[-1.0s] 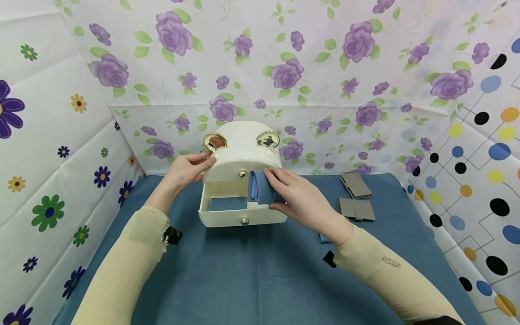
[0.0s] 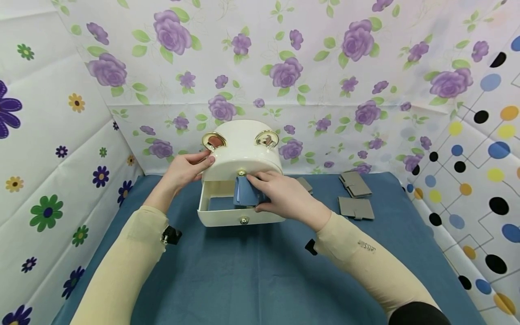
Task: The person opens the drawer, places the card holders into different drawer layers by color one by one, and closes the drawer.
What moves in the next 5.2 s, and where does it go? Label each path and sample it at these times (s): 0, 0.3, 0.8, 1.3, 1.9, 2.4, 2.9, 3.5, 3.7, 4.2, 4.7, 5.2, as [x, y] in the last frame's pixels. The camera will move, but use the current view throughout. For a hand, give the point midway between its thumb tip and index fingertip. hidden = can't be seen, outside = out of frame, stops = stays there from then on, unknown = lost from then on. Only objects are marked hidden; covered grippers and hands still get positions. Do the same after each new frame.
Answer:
blue card holder: [247, 191] [248, 192] [252, 200] [252, 200] [252, 200] [252, 200] [251, 200] [252, 200] [253, 200] [261, 199] stops
right hand: [248, 193] [248, 194] [249, 201] [250, 203] [250, 203] [251, 204] [253, 205] [254, 205] [255, 205] [263, 201] [284, 196] [307, 200]

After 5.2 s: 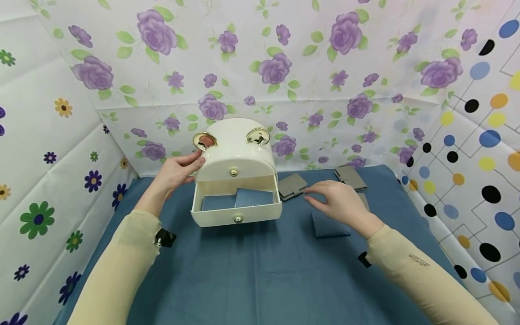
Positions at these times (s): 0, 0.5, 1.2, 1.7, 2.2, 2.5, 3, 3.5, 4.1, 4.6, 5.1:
blue card holder: [330, 226] [330, 226] [330, 226] [323, 224] [322, 224] [322, 222] [321, 222] [320, 222] [319, 222] [316, 222] [315, 222]
right hand: [301, 197] [312, 203] [320, 211] [322, 218] [322, 221] [322, 222] [324, 228] stops

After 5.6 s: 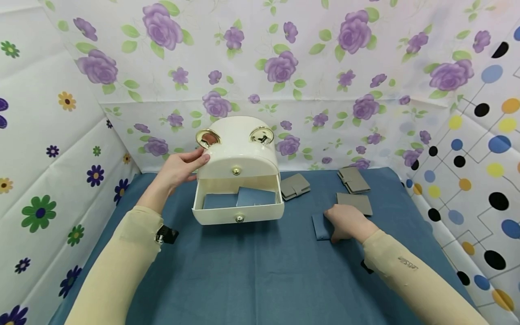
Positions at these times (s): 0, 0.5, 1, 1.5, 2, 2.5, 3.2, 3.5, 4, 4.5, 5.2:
blue card holder: [323, 227] [323, 226] [319, 225] [316, 219] [317, 208] [319, 198] [315, 184] [309, 181] [291, 183] [269, 186] [240, 189]
right hand: [325, 230] [323, 227] [317, 223] [313, 217] [315, 207] [316, 199] [310, 185] [304, 182] [287, 184] [265, 186] [237, 189]

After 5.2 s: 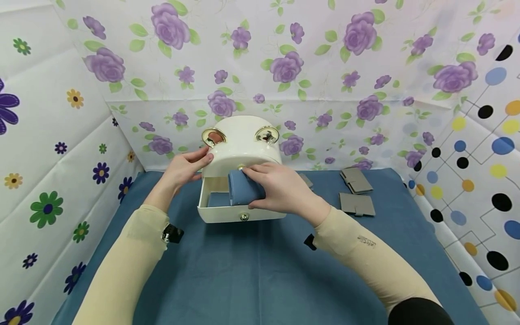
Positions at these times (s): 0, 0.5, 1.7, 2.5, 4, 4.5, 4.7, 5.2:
blue card holder: [245, 188] [227, 189] [222, 190] [230, 196] [243, 192] stops
right hand: [243, 188] [226, 189] [222, 190] [223, 191] [236, 226] [237, 224] [237, 219] [236, 217]

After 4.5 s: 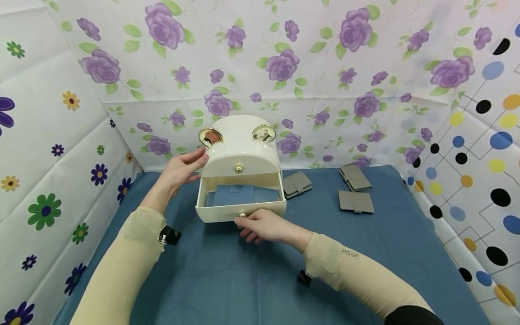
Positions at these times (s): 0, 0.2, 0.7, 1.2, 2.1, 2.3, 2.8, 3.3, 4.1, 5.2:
cream middle drawer with gold knob: [241, 210] [241, 209] [240, 209] [240, 209] [241, 197] [241, 194] [240, 185] stops
right hand: [234, 223] [234, 219] [234, 217] [234, 216] [235, 204] [235, 202] [234, 191] [234, 188] [234, 189] [241, 201]

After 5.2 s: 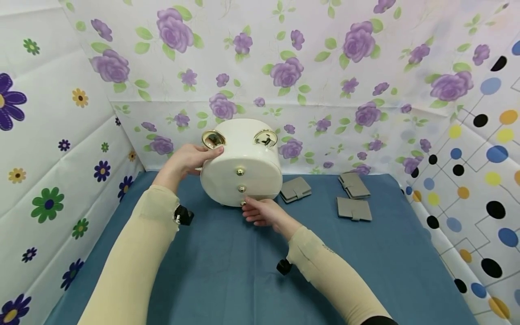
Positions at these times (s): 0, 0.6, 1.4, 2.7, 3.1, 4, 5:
cream bottom drawer with gold knob: [241, 200] [241, 200] [241, 199] [241, 199] [241, 198] [240, 202] [241, 216]
right hand: [241, 203] [243, 205] [239, 201] [238, 201] [239, 202] [239, 210] [238, 228]

